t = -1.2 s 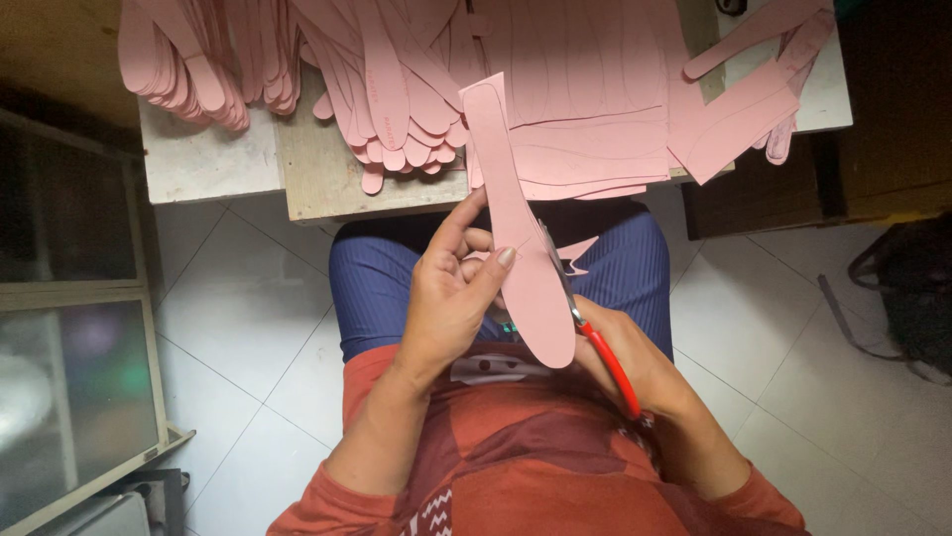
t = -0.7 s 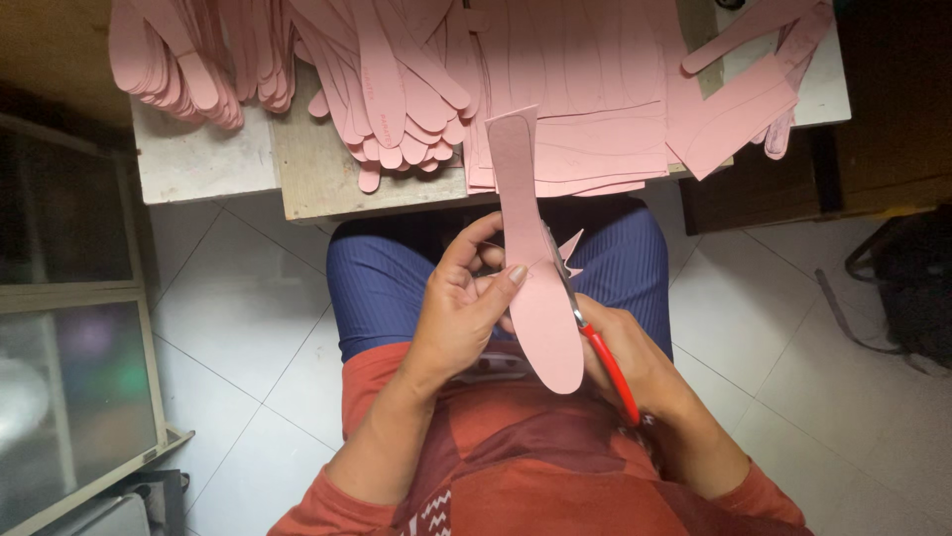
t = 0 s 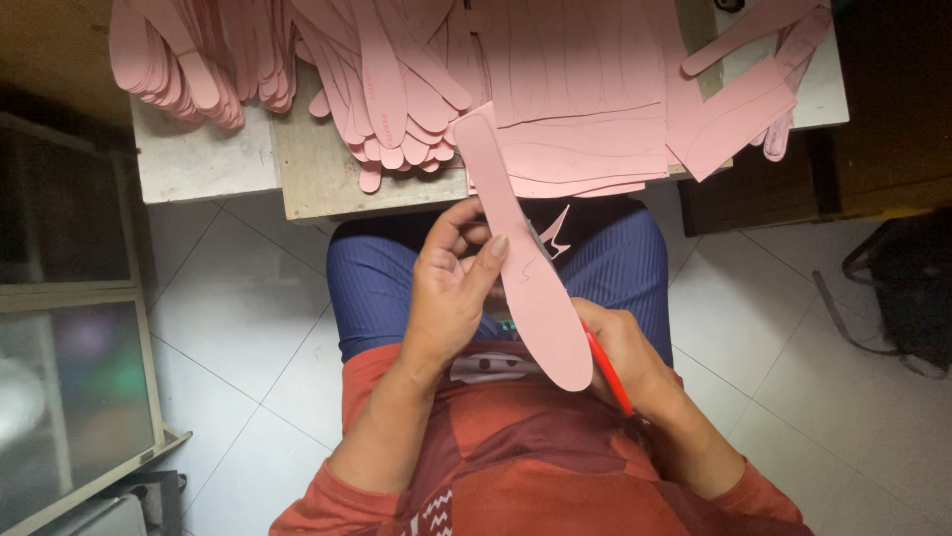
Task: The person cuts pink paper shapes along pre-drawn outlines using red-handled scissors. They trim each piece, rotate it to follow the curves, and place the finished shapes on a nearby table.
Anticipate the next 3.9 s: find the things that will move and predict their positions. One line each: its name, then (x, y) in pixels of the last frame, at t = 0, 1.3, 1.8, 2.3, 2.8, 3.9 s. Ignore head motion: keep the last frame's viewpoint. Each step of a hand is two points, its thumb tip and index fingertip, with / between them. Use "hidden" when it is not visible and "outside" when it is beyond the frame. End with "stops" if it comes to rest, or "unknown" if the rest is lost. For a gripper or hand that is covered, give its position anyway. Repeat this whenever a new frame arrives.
pink paper insole shape: (522, 261) (551, 309) (558, 320) (564, 313) (574, 361) (563, 360)
red-handled scissors: (586, 329) (581, 307) (563, 279) (558, 254) (557, 269) (567, 316)
left hand: (502, 244)/(489, 200) (529, 268)/(512, 222) (540, 278)/(523, 226) (527, 257)/(515, 218) (528, 267)/(519, 236) (522, 251)/(518, 234)
right hand: (554, 335)/(552, 324) (551, 326)/(540, 285) (539, 331)/(537, 305) (547, 330)/(542, 310) (540, 335)/(526, 283) (540, 345)/(527, 287)

